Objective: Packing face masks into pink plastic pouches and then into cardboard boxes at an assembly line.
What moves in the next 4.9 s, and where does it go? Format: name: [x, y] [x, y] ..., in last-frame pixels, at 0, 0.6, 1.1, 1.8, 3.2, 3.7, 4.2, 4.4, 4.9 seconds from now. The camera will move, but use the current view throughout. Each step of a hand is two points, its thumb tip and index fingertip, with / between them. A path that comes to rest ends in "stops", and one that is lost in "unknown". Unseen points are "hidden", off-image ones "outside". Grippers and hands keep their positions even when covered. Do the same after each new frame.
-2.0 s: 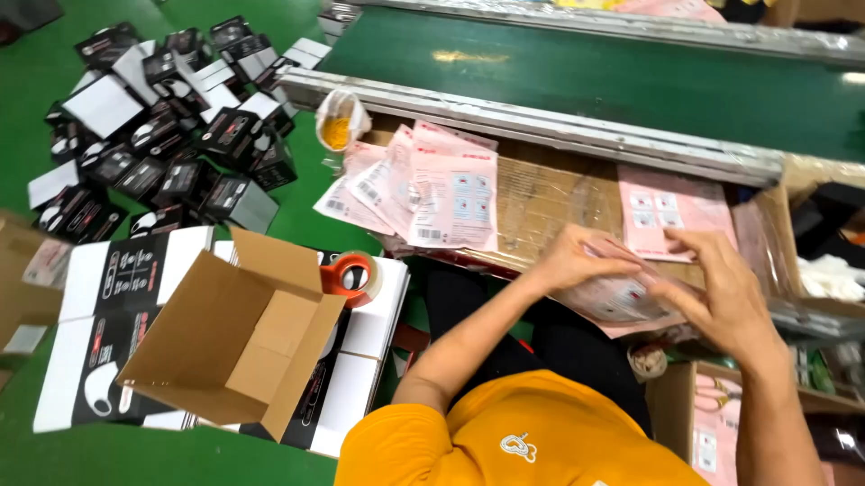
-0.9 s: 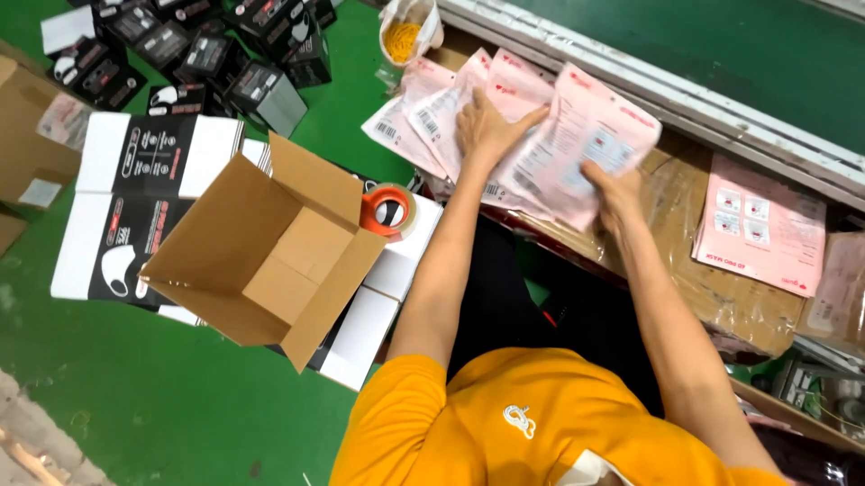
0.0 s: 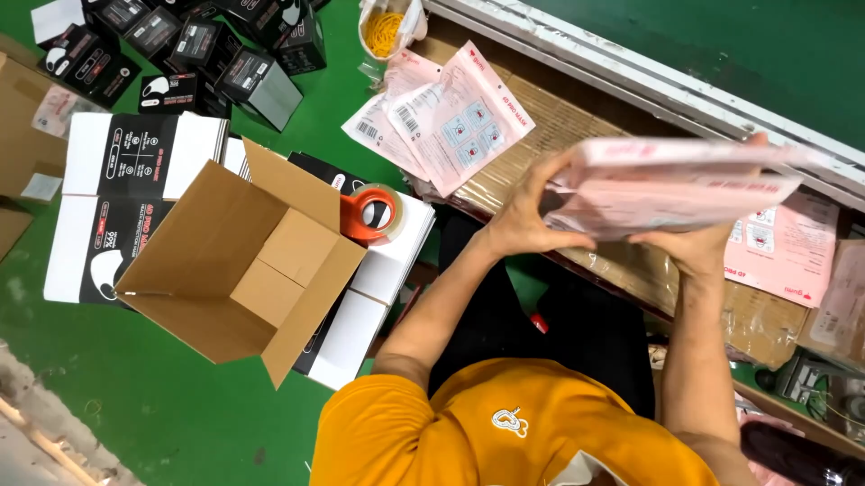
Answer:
stack of filled pink pouches: [672, 186] [600, 166] [466, 185] [287, 248] [256, 319] hidden hidden hidden hidden
pair of filled pink pouches: [449, 119] [449, 119] [449, 119] [449, 119] [224, 231] [257, 279] stops
left hand: [591, 244]/[572, 147] [574, 224]/[540, 140] [371, 209]/[349, 156] [265, 279]/[240, 255] [182, 241]/[194, 205] [256, 211]/[235, 186] [623, 239]/[622, 176] [645, 247]/[645, 185] [632, 239]/[633, 186]
right hand: [636, 239]/[696, 148] [591, 211]/[618, 163] [513, 266]/[528, 157] [500, 253]/[516, 191] [574, 190]/[584, 176] [585, 233]/[592, 222] [689, 276]/[714, 260] [691, 269]/[716, 256] [651, 241]/[659, 230]

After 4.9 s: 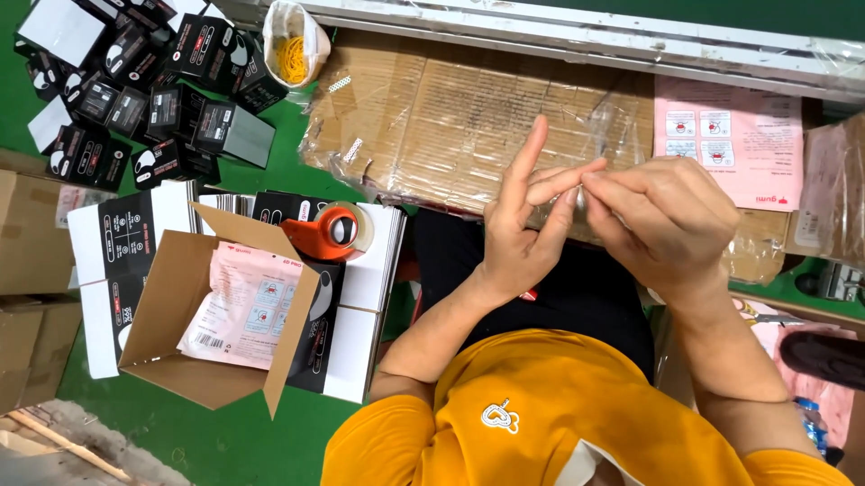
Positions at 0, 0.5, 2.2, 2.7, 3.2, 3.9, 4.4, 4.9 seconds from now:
stack of black masks: hidden hidden outside [633, 149] [588, 171] [582, 152] [826, 333] [600, 142]
left hand: [573, 189]/[555, 135] [569, 194]/[534, 128] [558, 157]/[556, 115] [605, 212]/[587, 90] [578, 203]/[541, 109] [576, 188]/[540, 108] [519, 175]/[528, 130] [561, 197]/[578, 129]
right hand: [593, 187]/[592, 176] [577, 190]/[587, 180] outside [660, 147]/[692, 72] [592, 194]/[610, 129] [584, 179]/[597, 138] [668, 164]/[667, 133] [640, 135]/[653, 107]

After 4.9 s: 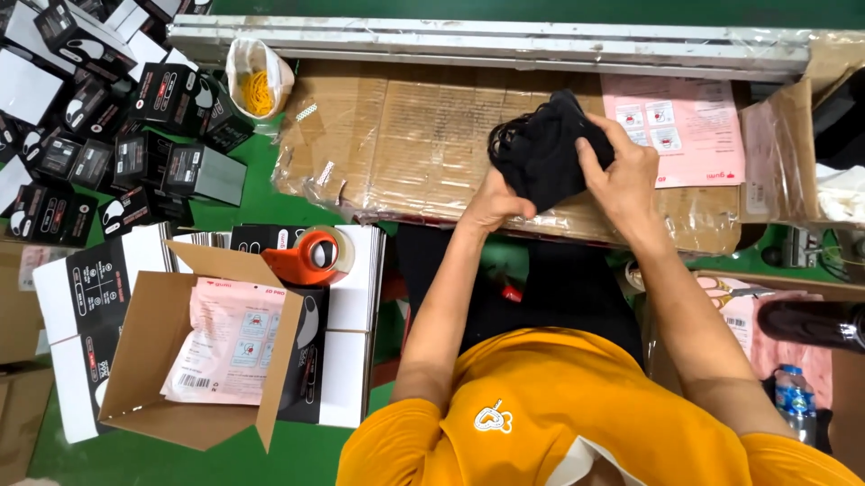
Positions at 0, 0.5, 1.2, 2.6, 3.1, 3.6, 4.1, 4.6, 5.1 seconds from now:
stack of black masks: [550, 151] [548, 190] outside hidden hidden hidden hidden hidden hidden
pink plastic pouch: [676, 130] [676, 130] [677, 130] [600, 172] [585, 228] [583, 225] [529, 212] [392, 146] [399, 153]
left hand: [521, 204]/[531, 143] [543, 201]/[540, 156] [701, 171]/[702, 161] [661, 209]/[665, 151] [596, 229]/[596, 186] [586, 215]/[581, 204] [505, 193]/[504, 157] [379, 146]/[344, 124] [484, 139]/[481, 116]
right hand: [583, 141]/[591, 116] [546, 204]/[557, 145] [787, 214]/[844, 189] [661, 206]/[670, 191] [617, 235]/[607, 212] [604, 209]/[618, 211] [576, 194]/[584, 199] [570, 145]/[585, 145] outside

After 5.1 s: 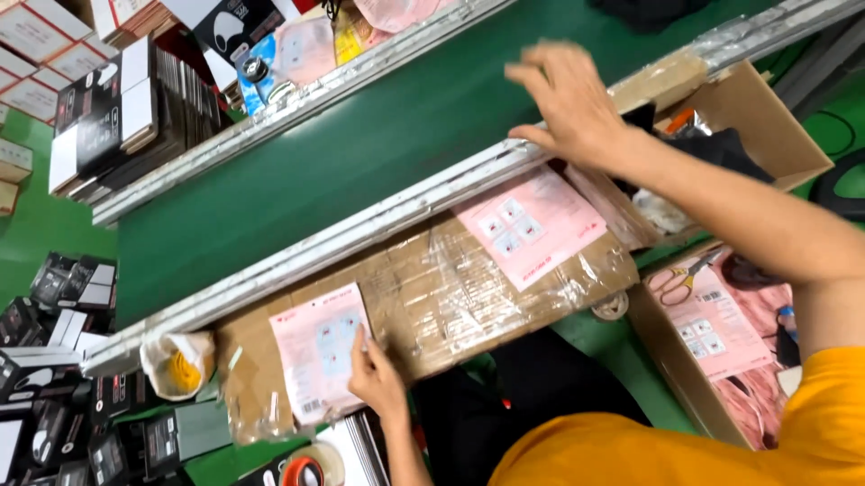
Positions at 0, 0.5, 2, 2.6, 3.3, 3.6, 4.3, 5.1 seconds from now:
stack of black masks: [649, 12] [609, 9] [537, 353] [445, 352] [419, 385] [431, 355] [684, 224] [635, 239]
pink plastic pouch: [530, 224] [530, 224] [530, 224] [530, 224] [530, 224] [530, 224] [517, 224] [520, 252]
left hand: [369, 344]/[356, 328] [398, 336]/[380, 312] [407, 398]/[388, 348] [381, 409]/[421, 336] [439, 410]/[379, 364] [449, 368]/[397, 328] [559, 252]/[554, 245] [522, 261]/[511, 252]
right hand: [515, 134]/[511, 81] [556, 47]/[563, 11] [471, 309]/[460, 289] [453, 331]/[457, 272] [445, 365]/[453, 280] [450, 357]/[426, 302] [649, 260]/[667, 234] [584, 276]/[596, 237]

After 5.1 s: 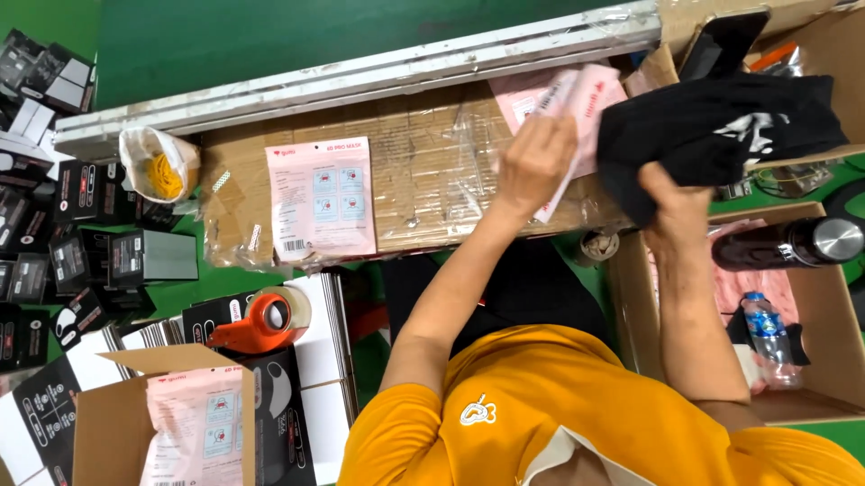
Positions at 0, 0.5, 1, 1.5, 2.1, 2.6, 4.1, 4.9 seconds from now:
stack of black masks: [710, 135] [595, 159] [590, 189] hidden hidden hidden hidden hidden
pink plastic pouch: [568, 128] [562, 114] [528, 218] [498, 221] [398, 207] [331, 178] [297, 172] [297, 172]
left hand: [573, 130]/[567, 115] [580, 147]/[557, 83] [552, 218]/[551, 162] [522, 193]/[511, 187] [367, 168]/[381, 167] [379, 215]/[344, 184] outside outside
right hand: [634, 163]/[666, 125] [613, 169]/[624, 140] [591, 214]/[573, 187] [536, 197]/[550, 183] [457, 180]/[467, 184] [373, 143]/[369, 113] [422, 179]/[428, 177] [426, 170]/[430, 172]

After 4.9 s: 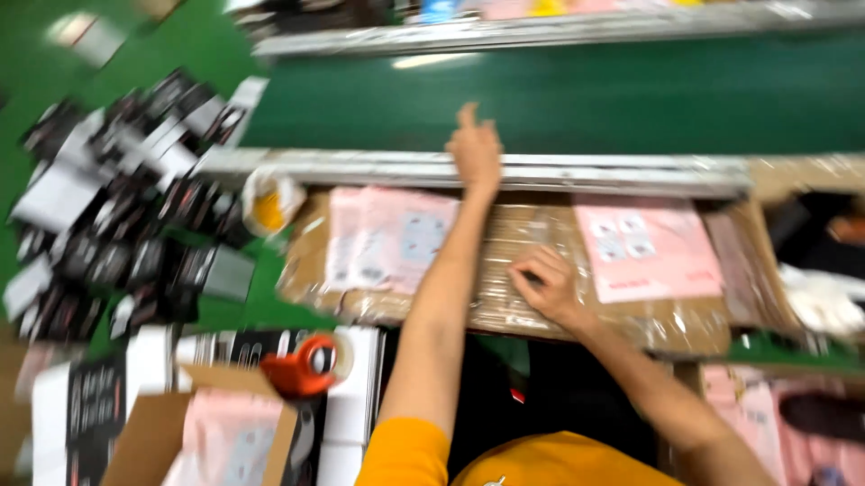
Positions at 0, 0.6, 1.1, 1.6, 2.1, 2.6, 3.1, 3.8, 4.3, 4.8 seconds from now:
stack of black masks: hidden hidden hidden outside [657, 159] [512, 284] [512, 288] [530, 284] [510, 305] [509, 316]
left hand: [486, 121]/[471, 102] [495, 125]/[486, 106] [493, 123]/[488, 113] [485, 134]/[479, 117] [595, 223]/[570, 100] [522, 319]/[469, 248] [505, 300]/[468, 254] [457, 293]/[512, 269] [509, 350]/[490, 294] [509, 339]/[475, 283]
right hand: [513, 267]/[516, 270] [628, 195]/[635, 179] [688, 152]/[695, 125] [763, 103]/[841, 61] [678, 171]/[657, 133] [518, 317]/[527, 252] [530, 305]/[534, 276] [552, 278]/[554, 259] [541, 299]/[558, 261] [526, 334]/[567, 252]

